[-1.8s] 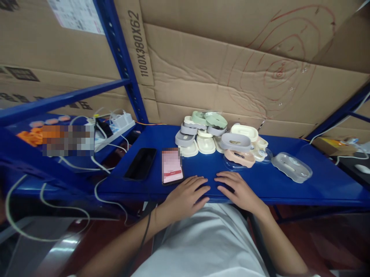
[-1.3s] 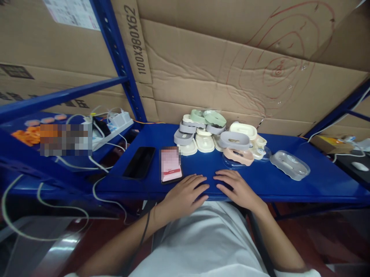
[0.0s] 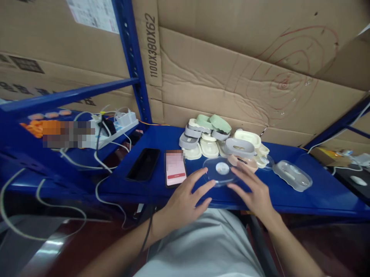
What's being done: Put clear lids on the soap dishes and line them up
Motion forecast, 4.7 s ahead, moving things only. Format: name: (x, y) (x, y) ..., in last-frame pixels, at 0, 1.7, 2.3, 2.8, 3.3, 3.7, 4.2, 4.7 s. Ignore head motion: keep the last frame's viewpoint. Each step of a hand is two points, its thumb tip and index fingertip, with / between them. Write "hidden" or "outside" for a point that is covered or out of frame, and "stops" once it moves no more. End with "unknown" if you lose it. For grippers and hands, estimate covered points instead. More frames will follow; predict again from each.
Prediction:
clear oval lid with sticker: (220, 171) (219, 180) (220, 180) (214, 184) (216, 177) (220, 170) stops
gray slotted soap tray: (293, 176) (293, 176) (293, 176) (293, 176) (290, 173) (293, 176) (287, 170) (283, 164)
clear oval lid with sticker: (294, 174) (294, 174) (294, 174) (294, 174) (290, 171) (293, 174) (290, 166) (287, 159)
left hand: (207, 195)/(213, 182) (124, 212)/(114, 210) (212, 201)/(218, 188) (212, 201)/(214, 188) (208, 190)/(216, 180) (215, 189)/(219, 175) stops
right hand: (231, 183)/(231, 167) (231, 192)/(229, 179) (233, 195)/(231, 178) (227, 199)/(220, 184) (280, 176)/(287, 165) (292, 178)/(297, 171) unknown

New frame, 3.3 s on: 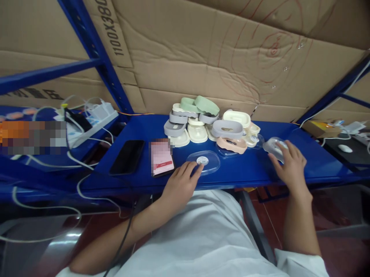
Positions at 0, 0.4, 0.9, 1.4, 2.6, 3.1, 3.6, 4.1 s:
clear oval lid with sticker: (203, 162) (207, 155) (206, 156) (206, 156) (206, 157) (200, 148) (200, 142) (197, 142)
gray slotted soap tray: (277, 150) (282, 152) (277, 147) (273, 142) (262, 122) (231, 119) stops
clear oval lid with sticker: (278, 148) (282, 150) (279, 143) (277, 137) hidden (278, 134) stops
left hand: (196, 176)/(204, 165) (203, 174)/(207, 160) (202, 174)/(206, 161) (202, 174)/(206, 161) (203, 168)/(208, 157) (198, 153)/(199, 150) (198, 153)/(200, 146) (206, 174)/(211, 166)
right hand: (269, 154)/(275, 143) (281, 155)/(286, 147) unknown

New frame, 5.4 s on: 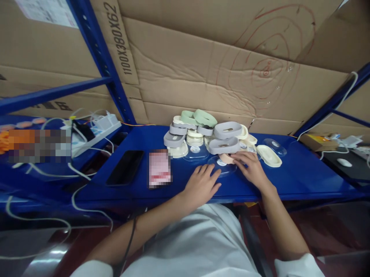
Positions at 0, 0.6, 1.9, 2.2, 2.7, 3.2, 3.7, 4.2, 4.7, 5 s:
clear oval lid with sticker: (196, 153) (196, 153) (196, 153) (196, 153) (196, 153) (196, 153) (196, 153) (196, 153) (179, 156) (179, 157)
gray slotted soap tray: (228, 130) (228, 130) (228, 130) (228, 130) (228, 130) (228, 130) (219, 147) (212, 146) (209, 150) (209, 150)
cream soap dish base: (269, 155) (270, 158) (198, 183) (200, 190) (202, 191) stops
gray slotted soap tray: (224, 145) (224, 145) (207, 161) (197, 175) (199, 176) (201, 179) (198, 180) (204, 181) (198, 181) (198, 181)
left hand: (219, 182)/(219, 171) (216, 179)/(223, 167) (195, 194)/(200, 181) (198, 195)/(199, 181) (195, 195)/(201, 186) (196, 196)/(201, 187) (195, 195)/(198, 188) stops
right hand: (235, 161)/(230, 157) (268, 162)/(271, 161) (221, 173)/(219, 167) (214, 190)/(207, 182) (215, 194)/(207, 184) (225, 176)/(221, 163) (226, 158)/(223, 151) (216, 153)/(211, 146) (190, 163)/(178, 147) (191, 166)/(179, 148)

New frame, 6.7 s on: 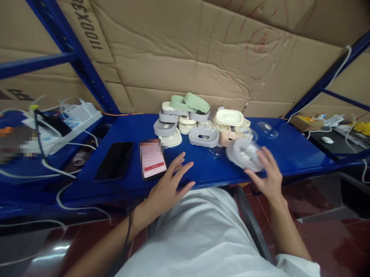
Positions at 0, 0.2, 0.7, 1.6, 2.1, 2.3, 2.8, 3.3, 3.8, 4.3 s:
clear oval lid with sticker: (246, 153) (271, 149) (268, 145) stops
gray slotted soap tray: (204, 137) (204, 137) (204, 137) (192, 165) (187, 162) (197, 162) (198, 167) stops
gray slotted soap tray: (245, 156) (270, 152) (268, 147) stops
cream soap dish base: (230, 118) (230, 118) (230, 118) (225, 115) (201, 176) (200, 176) (200, 180) stops
clear oval lid with sticker: (249, 135) (249, 135) (249, 135) (249, 135) (249, 135) (249, 135) (249, 135) (249, 135) (239, 143) (197, 165)
left hand: (191, 182)/(193, 165) (191, 181)/(195, 170) (191, 182)/(195, 173) (188, 178)/(191, 173) (190, 174)/(191, 170) (201, 177)/(203, 170) (196, 183)/(200, 177) (195, 183)/(201, 179) (195, 182)/(200, 174) (194, 181)/(196, 163)
right hand: (247, 170)/(257, 151) (267, 157)/(278, 146) (217, 153)/(213, 139) (226, 124)/(225, 120) (205, 180)/(204, 166) (209, 180)/(206, 161) (209, 184)/(201, 173) (249, 140)/(242, 129) (235, 144)/(230, 139) (209, 180)/(199, 177)

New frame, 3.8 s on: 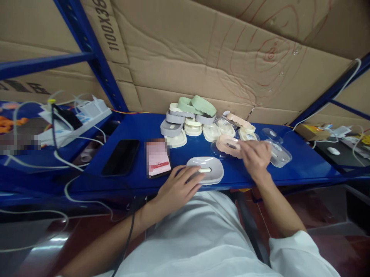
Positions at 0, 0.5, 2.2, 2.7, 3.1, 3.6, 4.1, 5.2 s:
gray slotted soap tray: (205, 169) (205, 170) (299, 153) (295, 151) stops
clear oval lid with sticker: (245, 148) (204, 167) (300, 151) (296, 149) stops
pink slotted soap tray: (230, 145) (230, 145) (230, 145) (231, 146) (226, 151) (242, 146) hidden (209, 171)
clear oval lid with sticker: (221, 150) (221, 150) (221, 150) (221, 150) (209, 172) (201, 167) (197, 163) (198, 158)
cream soap dish base: (212, 132) (212, 132) (212, 132) (212, 132) (212, 132) (210, 134) (207, 146) (205, 182)
left hand: (198, 184)/(204, 176) (198, 183)/(201, 165) (198, 184)/(202, 176) (199, 185)/(203, 177) (202, 189)/(208, 175) (197, 183)/(200, 168) (188, 179)/(194, 162) (186, 177)/(188, 162)
right hand: (240, 149)/(235, 143) (213, 183)/(203, 179) (296, 155)/(308, 148) (235, 158)/(232, 143) (232, 164)/(226, 154) (209, 143)/(210, 135) (219, 154)/(215, 154) (215, 189)/(207, 178)

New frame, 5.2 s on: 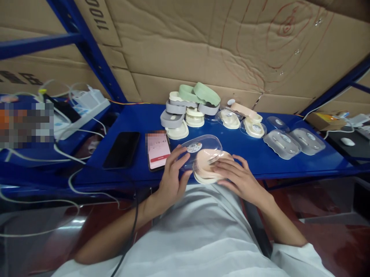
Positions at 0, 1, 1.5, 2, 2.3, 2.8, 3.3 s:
clear oval lid with sticker: (200, 151) (207, 156) (208, 159) (207, 159) (208, 158) (212, 157) (211, 156)
left hand: (189, 170)/(190, 155) (198, 172)/(203, 158) (203, 178)/(207, 165) (201, 176)/(205, 164) (200, 173)/(204, 161) (201, 174)/(204, 159) (202, 175)/(203, 157)
right hand: (219, 182)/(210, 170) (218, 179)/(214, 170) (221, 176)/(221, 158) (221, 175)/(221, 160) (223, 172)/(223, 157) (221, 173)/(226, 155) (220, 174)/(220, 154)

